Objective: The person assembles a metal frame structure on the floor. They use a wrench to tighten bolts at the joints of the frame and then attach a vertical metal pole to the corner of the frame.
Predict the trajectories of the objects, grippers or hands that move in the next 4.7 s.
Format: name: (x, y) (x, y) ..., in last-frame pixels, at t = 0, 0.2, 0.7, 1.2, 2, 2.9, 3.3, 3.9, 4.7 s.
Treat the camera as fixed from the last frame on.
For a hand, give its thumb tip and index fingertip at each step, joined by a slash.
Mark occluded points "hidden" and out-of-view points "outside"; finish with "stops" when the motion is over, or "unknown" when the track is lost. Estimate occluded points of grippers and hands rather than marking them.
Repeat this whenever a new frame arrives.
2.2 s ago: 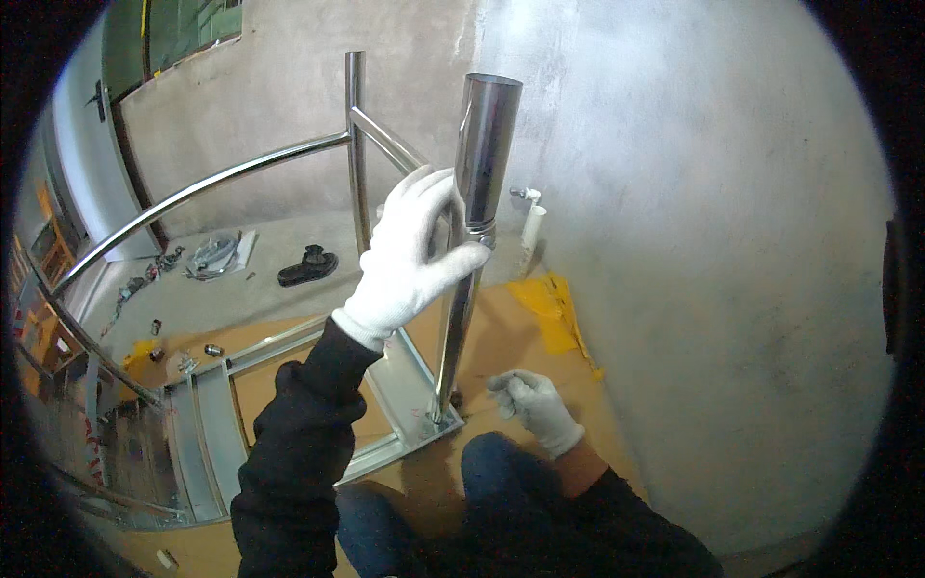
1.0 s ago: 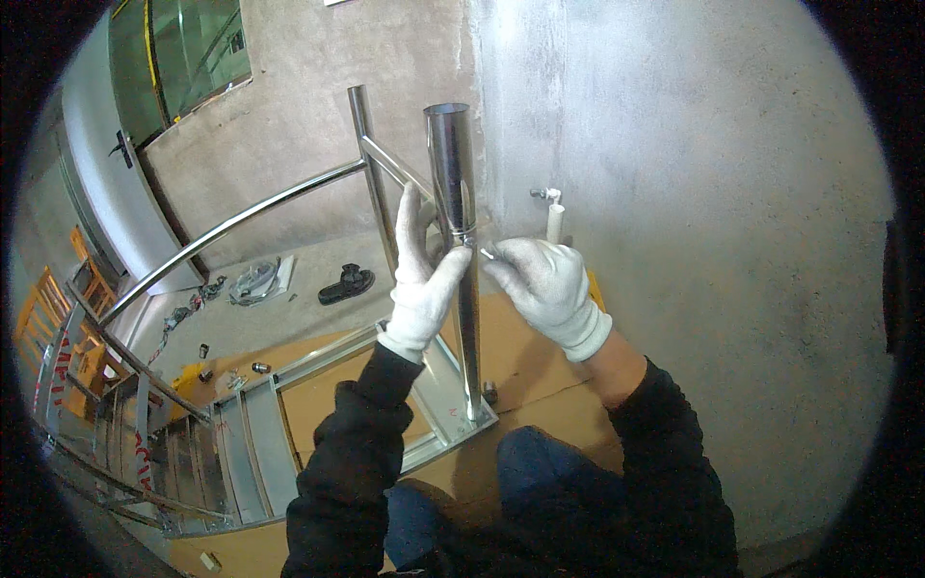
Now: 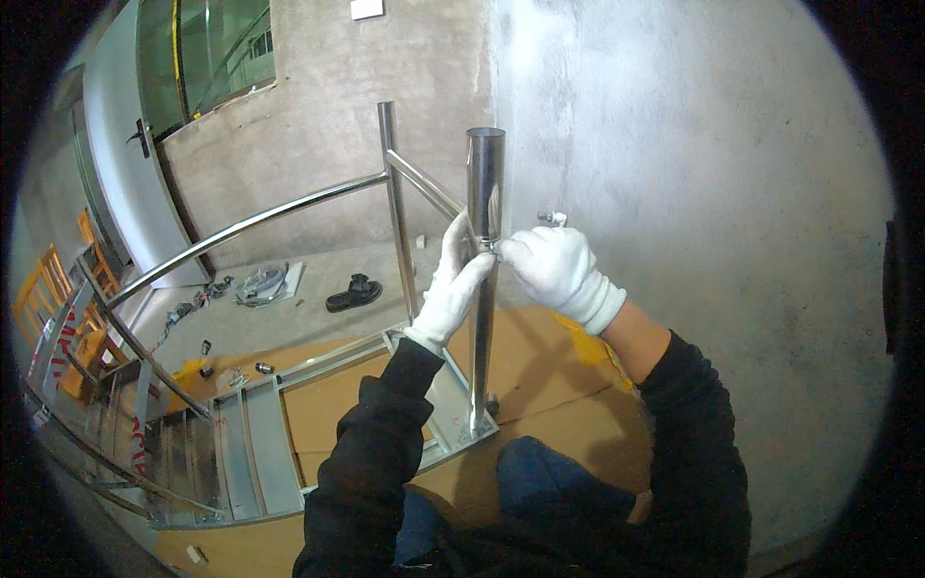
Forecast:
silver L-shaped hex key: (496, 249) (490, 250) (502, 248) (513, 247) (498, 255) (482, 278) (483, 244) (497, 247) (495, 261)
left hand: (487, 258)/(465, 214) (486, 259)/(461, 214) (515, 297)/(503, 282) (519, 288)/(515, 284) (496, 293)/(498, 289) (475, 290)/(479, 297) (464, 264)/(466, 258) (479, 263)/(473, 248) (491, 290)/(490, 286)
right hand: (507, 260)/(509, 254) (496, 258)/(506, 252) (515, 247)/(524, 250) (513, 250)/(520, 252) (496, 261)/(499, 263) (499, 273)/(493, 263) (489, 253)/(497, 243) (501, 236)/(518, 215) (495, 249)/(494, 264)

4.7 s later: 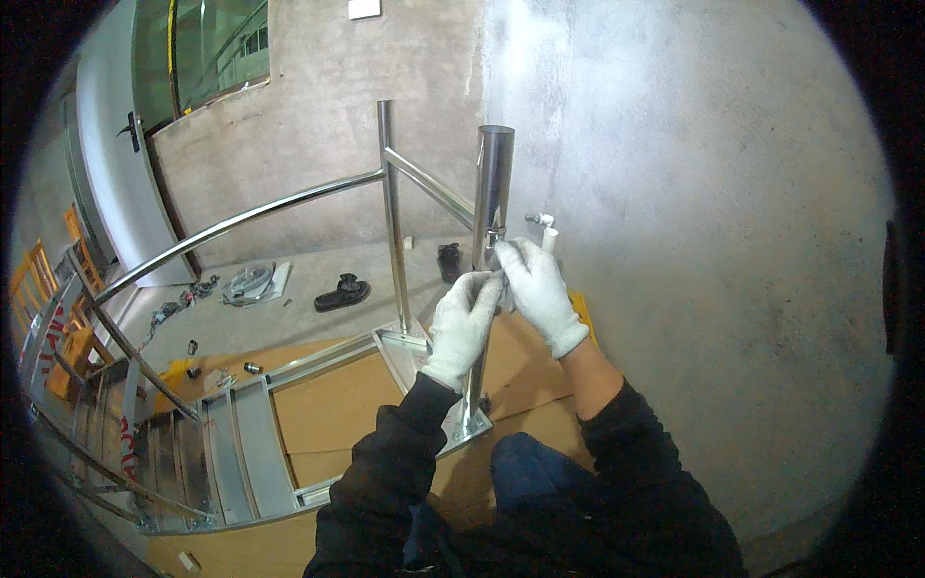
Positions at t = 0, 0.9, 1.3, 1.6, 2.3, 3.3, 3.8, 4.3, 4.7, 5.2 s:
silver L-shaped hex key: (499, 257) (487, 260) (521, 217) (502, 248) (504, 244) (492, 256) (505, 244) (506, 244) (492, 253) (482, 258)
left hand: (494, 285)/(492, 282) (470, 266)/(462, 258) (469, 242)/(460, 229) (489, 257)/(486, 247) (474, 261)/(473, 255) (467, 267)/(472, 278) (473, 256)/(477, 257) (478, 268)/(482, 265) (465, 285)/(468, 283) (466, 266)/(474, 270)
right hand: (499, 245)/(497, 260) (489, 268)/(505, 254) (510, 228)/(505, 244) (518, 233)/(507, 252) (500, 253)/(515, 248) (490, 266)/(511, 253) (516, 230)/(505, 245) (516, 242)/(528, 238) (500, 258)/(508, 273) (492, 254)/(500, 256)

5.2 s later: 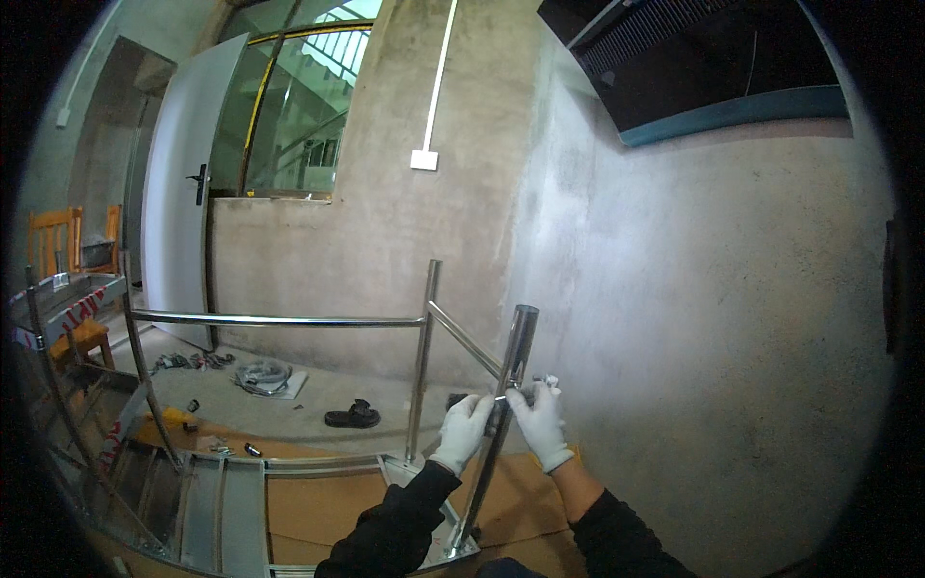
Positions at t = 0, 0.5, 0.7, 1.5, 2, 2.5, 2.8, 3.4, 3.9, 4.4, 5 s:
silver L-shaped hex key: (503, 397) (509, 390) (512, 394) (529, 386) (540, 381) (522, 389) (514, 390) (517, 386) hidden hidden hidden
left hand: (490, 401)/(495, 406) (492, 388)/(498, 398) (494, 395)/(494, 403) (512, 417)/(511, 423) (488, 465)/(491, 468) (444, 501)/(451, 505) (443, 502)/(449, 505) (442, 494)/(447, 498) (535, 372)/(524, 352) (535, 369)/(527, 363) (533, 365)/(524, 361)
right hand: (511, 394)/(517, 397) (522, 394)/(529, 395) (527, 397)/(532, 396) (534, 417)/(536, 417) (542, 390)/(541, 382) (527, 394)/(528, 388) (526, 396)/(528, 395) (516, 393)/(528, 391) (523, 379)/(521, 386) (523, 383)/(522, 387) (535, 391)/(540, 390)

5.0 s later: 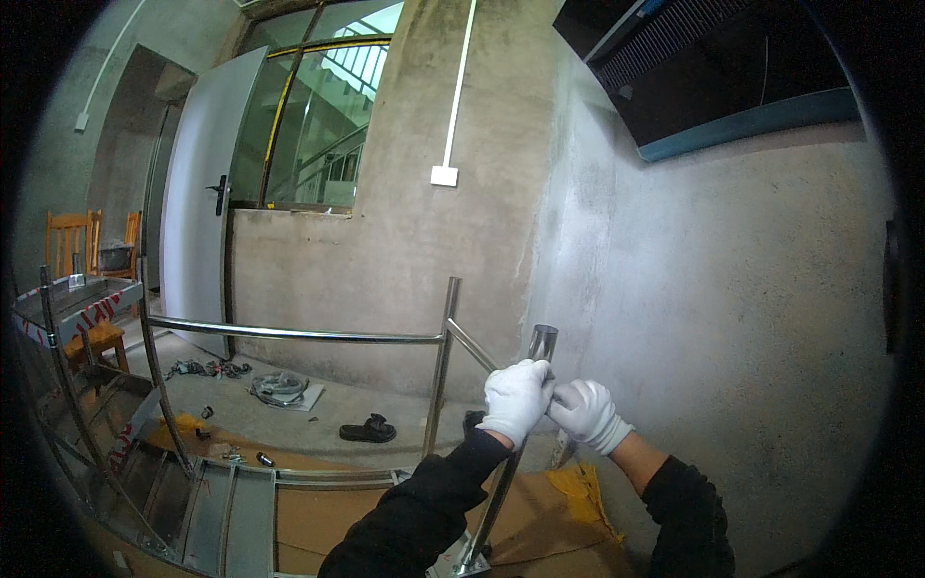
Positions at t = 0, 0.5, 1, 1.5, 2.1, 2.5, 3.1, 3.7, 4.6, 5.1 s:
silver L-shaped hex key: hidden hidden (535, 408) (523, 421) (527, 415) (528, 415) (526, 409) (554, 386) hidden hidden
left hand: (550, 383)/(542, 379) (545, 383)/(544, 376) (525, 409)/(522, 402) (513, 445)/(516, 446) (519, 423)/(523, 437) (514, 417)/(517, 429) (515, 408)/(515, 422) (511, 410)/(518, 425) (477, 435)/(485, 444) (411, 502)/(421, 513)
right hand: (552, 409)/(557, 409) (555, 411)/(557, 411) (537, 415)/(549, 420) (538, 404)/(529, 414) (534, 405)/(527, 416) (543, 405)/(533, 418) (530, 415)/(538, 409) (546, 387)/(538, 400) (548, 413)/(554, 408) (586, 504)/(582, 513)

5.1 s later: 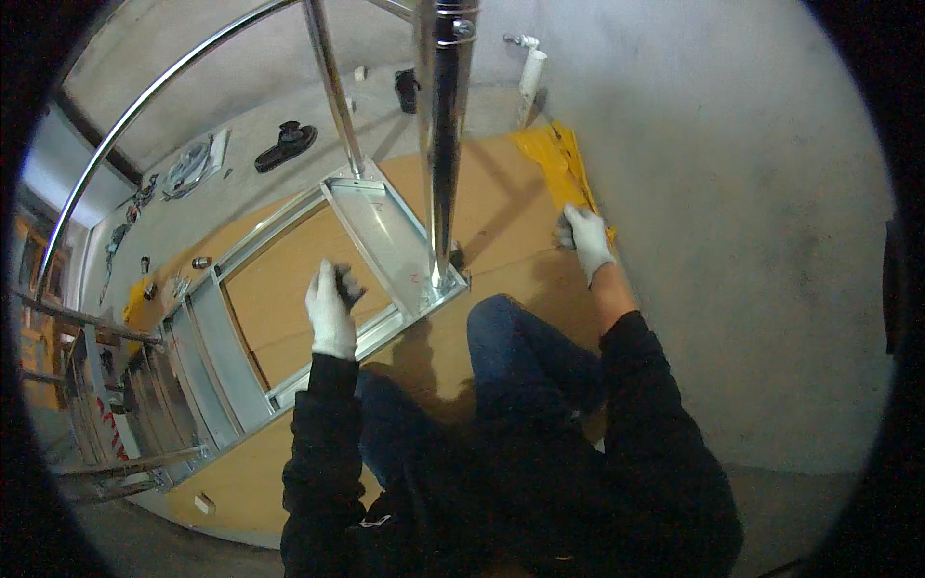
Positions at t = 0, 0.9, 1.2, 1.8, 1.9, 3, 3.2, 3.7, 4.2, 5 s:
silver L-shaped hex key: hidden hidden (521, 179) (504, 86) (502, 85) (497, 62) (499, 52) (499, 61) (499, 58) (510, 71)
left hand: (323, 264)/(343, 270) (335, 372)/(345, 377) (343, 364)/(351, 372) (340, 363)/(350, 369) (342, 363)/(350, 369) (342, 364)/(350, 368) (342, 362)/(347, 363) (339, 362)/(347, 366) (342, 362)/(345, 363) (321, 225)/(323, 203)
right hand: (567, 206)/(561, 216) (478, 271)/(483, 269) (522, 180)/(521, 173) (489, 97)/(487, 76) (481, 95)/(485, 73) (478, 76)/(481, 63) (468, 72)/(470, 66) (470, 76)/(476, 65) (464, 85)/(481, 41) (477, 85)/(491, 72)

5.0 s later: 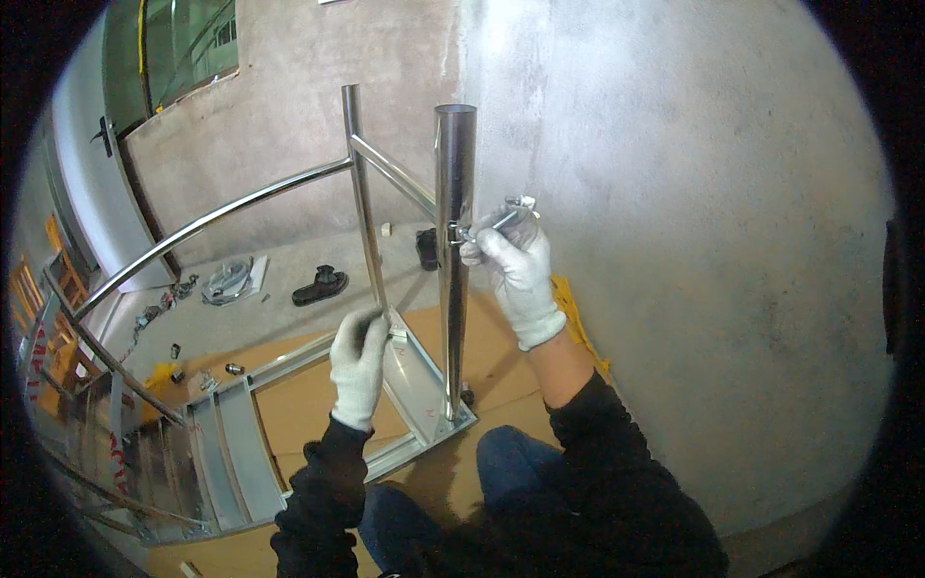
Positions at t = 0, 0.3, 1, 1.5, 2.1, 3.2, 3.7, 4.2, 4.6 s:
silver L-shaped hex key: (500, 223) (496, 226) (471, 271) (487, 250) (475, 242) (471, 237) (462, 234) (461, 235) (442, 269)
left hand: (379, 326)/(380, 313) (455, 248)/(428, 197) (443, 275)/(449, 277) (450, 253)/(419, 210) (459, 252)/(423, 179) (461, 254)/(427, 183) (457, 250)/(428, 180) (449, 244)/(433, 184) (434, 285)/(441, 276)
right hand: (483, 232)/(490, 224) (478, 231)/(482, 225) (480, 275)/(496, 254) (491, 266)/(494, 245) (478, 253)/(480, 237) (478, 250)/(477, 235) (478, 251)/(485, 246) (462, 236)/(467, 238) (469, 230)/(454, 234)

